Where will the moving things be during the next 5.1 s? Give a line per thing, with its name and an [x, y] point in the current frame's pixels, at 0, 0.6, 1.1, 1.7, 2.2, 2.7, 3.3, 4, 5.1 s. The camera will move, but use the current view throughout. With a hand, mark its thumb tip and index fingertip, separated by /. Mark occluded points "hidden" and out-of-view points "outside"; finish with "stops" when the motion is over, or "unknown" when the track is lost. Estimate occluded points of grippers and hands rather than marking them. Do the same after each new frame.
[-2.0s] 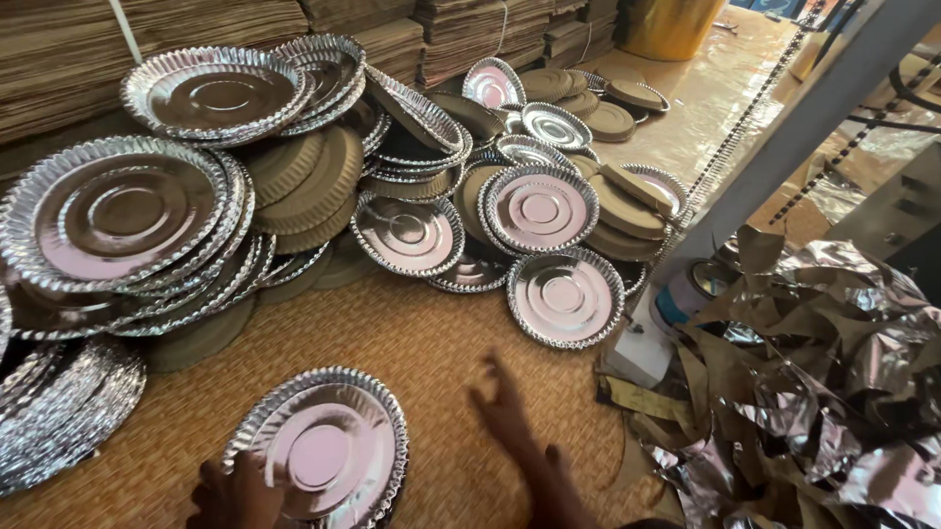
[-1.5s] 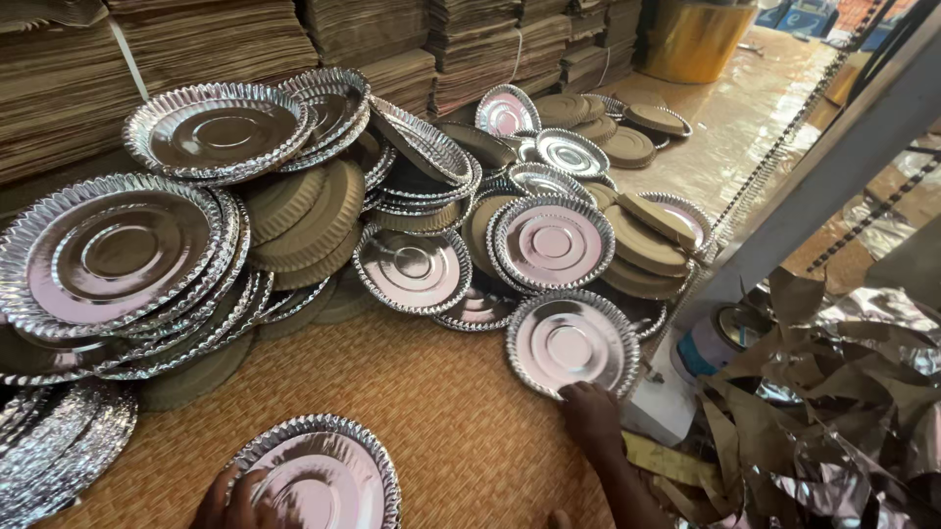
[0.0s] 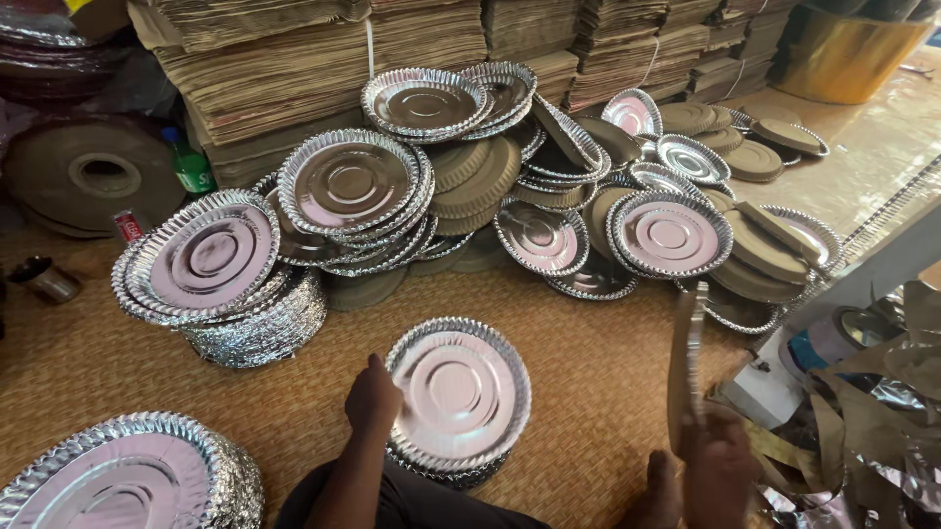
silver foil paper plate: [685, 370] [452, 411] [445, 408] [445, 408] [445, 408] [445, 408] hidden hidden hidden
silver foil paper plate: [540, 235] [540, 235] [540, 235] [557, 260] [569, 363] [590, 362] [611, 315] [446, 389] [449, 388]
silver foil paper plate: hidden hidden hidden hidden hidden [478, 348] [450, 394] hidden hidden
bunch of silver foil paper plates: [593, 272] [593, 272] [593, 272] [593, 272] [593, 272] [593, 272] [593, 272] [593, 272] [574, 347]
left hand: [390, 388]/[377, 367] [361, 360]/[350, 375] [425, 377]/[408, 346] [429, 362]/[429, 344] [550, 390]/[543, 365] [432, 345]/[414, 336] [385, 382]/[374, 365] [404, 368]/[379, 337] [561, 370]/[551, 344]
right hand: [690, 415]/[698, 410] [462, 486]/[458, 474] [521, 335]/[530, 301] [563, 301]/[570, 296] [553, 432]/[558, 415] [628, 416]/[627, 406] [599, 407]/[606, 391] [508, 388]/[508, 351] [589, 404]/[594, 394]

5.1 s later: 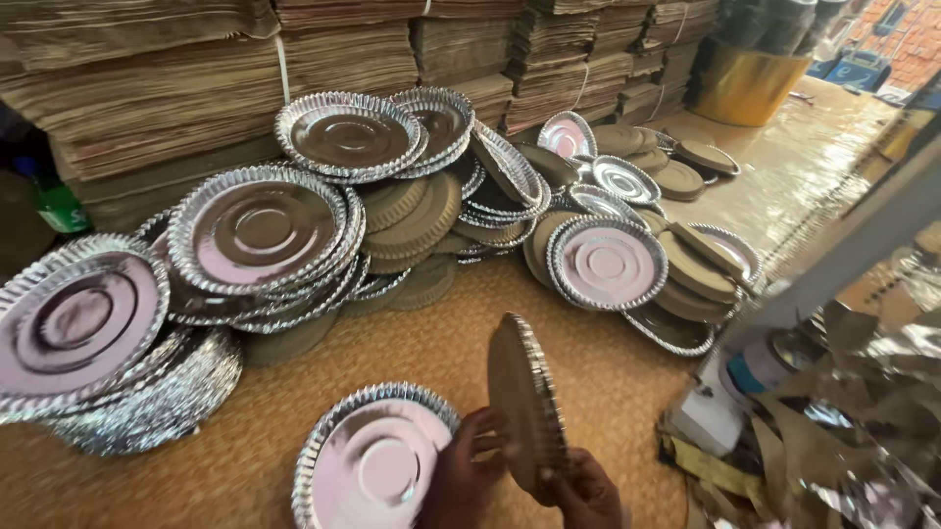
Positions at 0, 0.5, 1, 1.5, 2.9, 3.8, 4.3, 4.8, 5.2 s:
bunch of silver foil paper plates: [526, 407] [555, 504] [540, 495] [530, 491] [612, 449] [480, 447] [483, 446] [568, 424] [568, 427]
silver foil paper plate: hidden hidden hidden hidden [390, 463] [358, 489] [358, 489] hidden hidden
silver foil paper plate: hidden hidden hidden hidden hidden hidden hidden [419, 460] [388, 458]
left hand: [516, 447]/[501, 412] [558, 496]/[552, 471] [559, 499]/[539, 473] [564, 521]/[527, 474] [303, 457]/[285, 435] [438, 473]/[433, 448] [448, 481]/[441, 476] [348, 452]/[327, 438] [301, 461]/[270, 448]
right hand: [548, 472]/[551, 457] [559, 528]/[556, 505] outside/[541, 508] outside/[537, 510] [624, 492]/[630, 477] [466, 521]/[477, 499] [467, 526]/[474, 502] [590, 477]/[596, 470] [592, 493]/[602, 479]

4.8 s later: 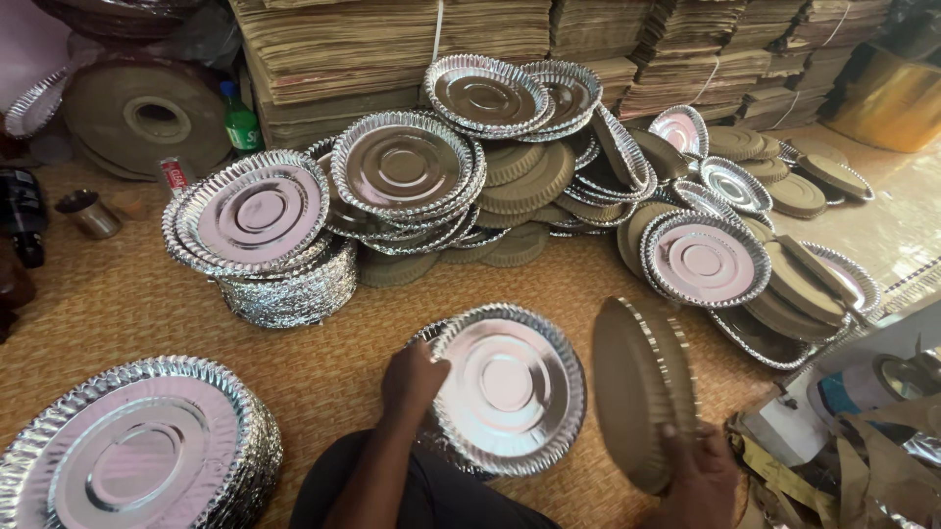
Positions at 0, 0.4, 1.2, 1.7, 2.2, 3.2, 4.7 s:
bunch of silver foil paper plates: [644, 392] [644, 396] [537, 370] [490, 374] [469, 389] stops
silver foil paper plate: [504, 386] [472, 383] hidden hidden hidden hidden hidden
bunch of silver foil paper plates: [704, 259] [704, 259] [704, 259] [704, 259] [704, 259] [698, 288] [601, 422]
left hand: [448, 363]/[431, 350] [405, 364]/[382, 349] [442, 371]/[432, 351] [422, 320]/[409, 317] [459, 411]/[461, 386] [478, 381]/[468, 360] [627, 451]/[590, 398]
right hand: [665, 431]/[671, 427] [665, 444]/[676, 435] [568, 435]/[578, 433] [509, 447]/[492, 442] [545, 395]/[535, 379] [689, 334]/[695, 321] [606, 477]/[599, 453]

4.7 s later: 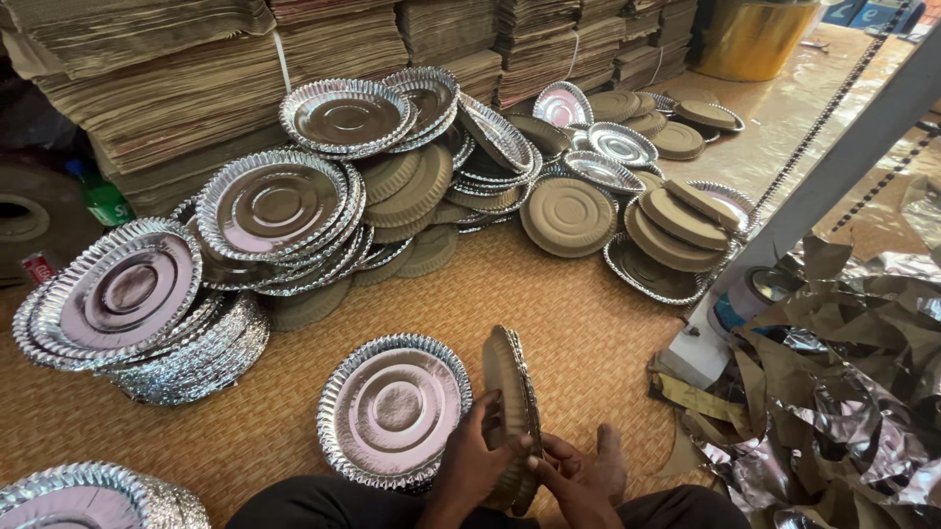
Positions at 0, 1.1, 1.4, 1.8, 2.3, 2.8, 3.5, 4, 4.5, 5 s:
bunch of silver foil paper plates: [510, 411] [512, 408] [526, 412] [627, 392] [500, 375] [443, 378] [506, 341] [484, 371] [450, 381] [449, 395]
silver foil paper plate: hidden hidden hidden [354, 370] [302, 450] [302, 450] [302, 450] hidden hidden hidden
silver foil paper plate: hidden hidden hidden hidden hidden hidden [398, 371] [376, 408] stops
left hand: [529, 436]/[493, 393] [521, 442]/[492, 397] [475, 423]/[454, 379] [323, 368]/[304, 351] [386, 379]/[359, 355] [412, 394]/[405, 369] [351, 389]/[331, 378] [318, 400]/[291, 378] [438, 404]/[425, 369] [438, 418]/[432, 373]
right hand: [535, 461]/[528, 438] [526, 440]/[524, 421] [563, 429]/[562, 414] [660, 418]/[666, 409] [527, 427]/[533, 405] [448, 450]/[452, 427] [547, 391]/[552, 372] [501, 432]/[511, 420] [438, 450]/[452, 430] [451, 448]/[456, 427]

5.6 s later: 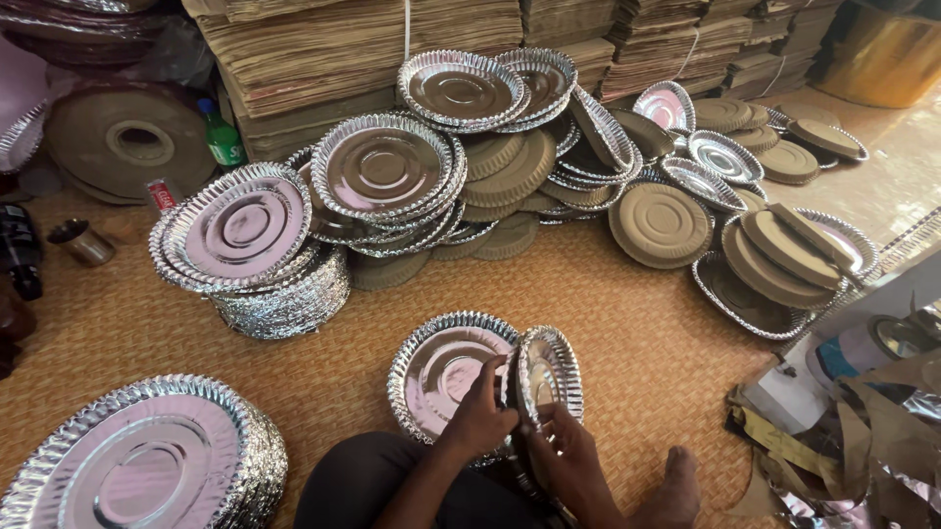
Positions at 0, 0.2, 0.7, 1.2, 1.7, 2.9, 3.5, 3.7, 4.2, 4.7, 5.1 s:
bunch of silver foil paper plates: [545, 394] [549, 379] [587, 364] [654, 361] [540, 369] [609, 334] [533, 362] [536, 410] [548, 407] [549, 386] [580, 389]
silver foil paper plate: hidden hidden [552, 388] [491, 344] [467, 383] hidden hidden hidden hidden hidden hidden
left hand: [516, 412]/[502, 353] [509, 409]/[502, 371] [501, 378]/[487, 361] [429, 347]/[404, 327] [440, 363]/[415, 334] [398, 363]/[384, 359] [507, 392]/[495, 367] [506, 389]/[505, 374] [493, 394]/[479, 397] [545, 433]/[532, 427] [524, 411]/[517, 410]
right hand: [524, 435]/[530, 424] [541, 425]/[545, 417] [578, 421]/[585, 413] [649, 413]/[663, 404] [554, 432]/[567, 422] [621, 402]/[626, 402] [506, 431]/[510, 410] [512, 419]/[511, 403] [516, 418]/[518, 388] [545, 420]/[541, 403] [574, 419]/[572, 405]

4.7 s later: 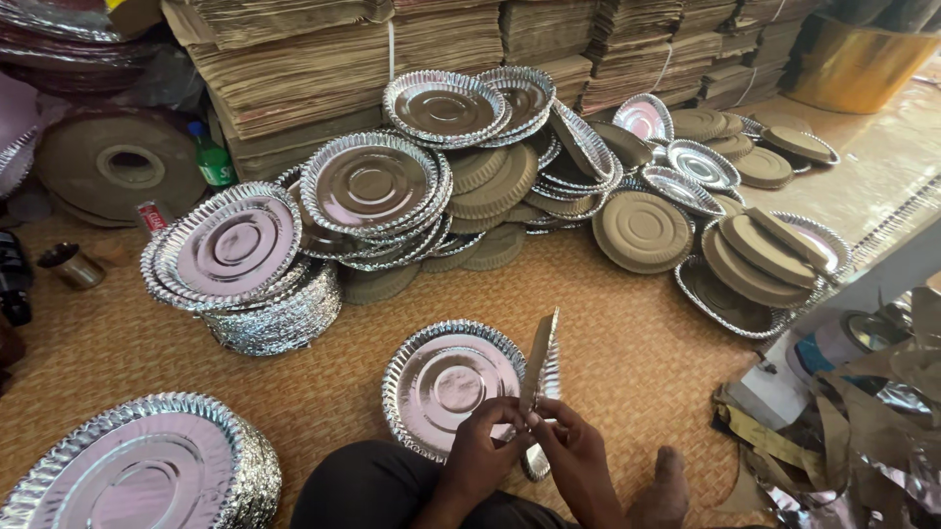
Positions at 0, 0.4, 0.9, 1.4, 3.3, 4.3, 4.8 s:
bunch of silver foil paper plates: [540, 389] [571, 391] [678, 355] [567, 311] [453, 384] stops
silver foil paper plate: hidden [537, 418] [468, 373] [458, 392] hidden hidden hidden
bunch of silver foil paper plates: [582, 143] [582, 143] [582, 143] [582, 143] [598, 253] [657, 401] [648, 402]
left hand: [533, 434]/[520, 429] [513, 415]/[507, 413] [400, 363]/[387, 361] [394, 377]/[368, 362] [453, 411]/[450, 406] [624, 435]/[598, 395] [634, 451]/[596, 390]
right hand: [534, 422]/[530, 406] [563, 420]/[561, 406] [753, 399]/[748, 398] [557, 400]/[566, 384] [612, 324]/[617, 302] [625, 462]/[642, 437] [627, 458]/[620, 445]

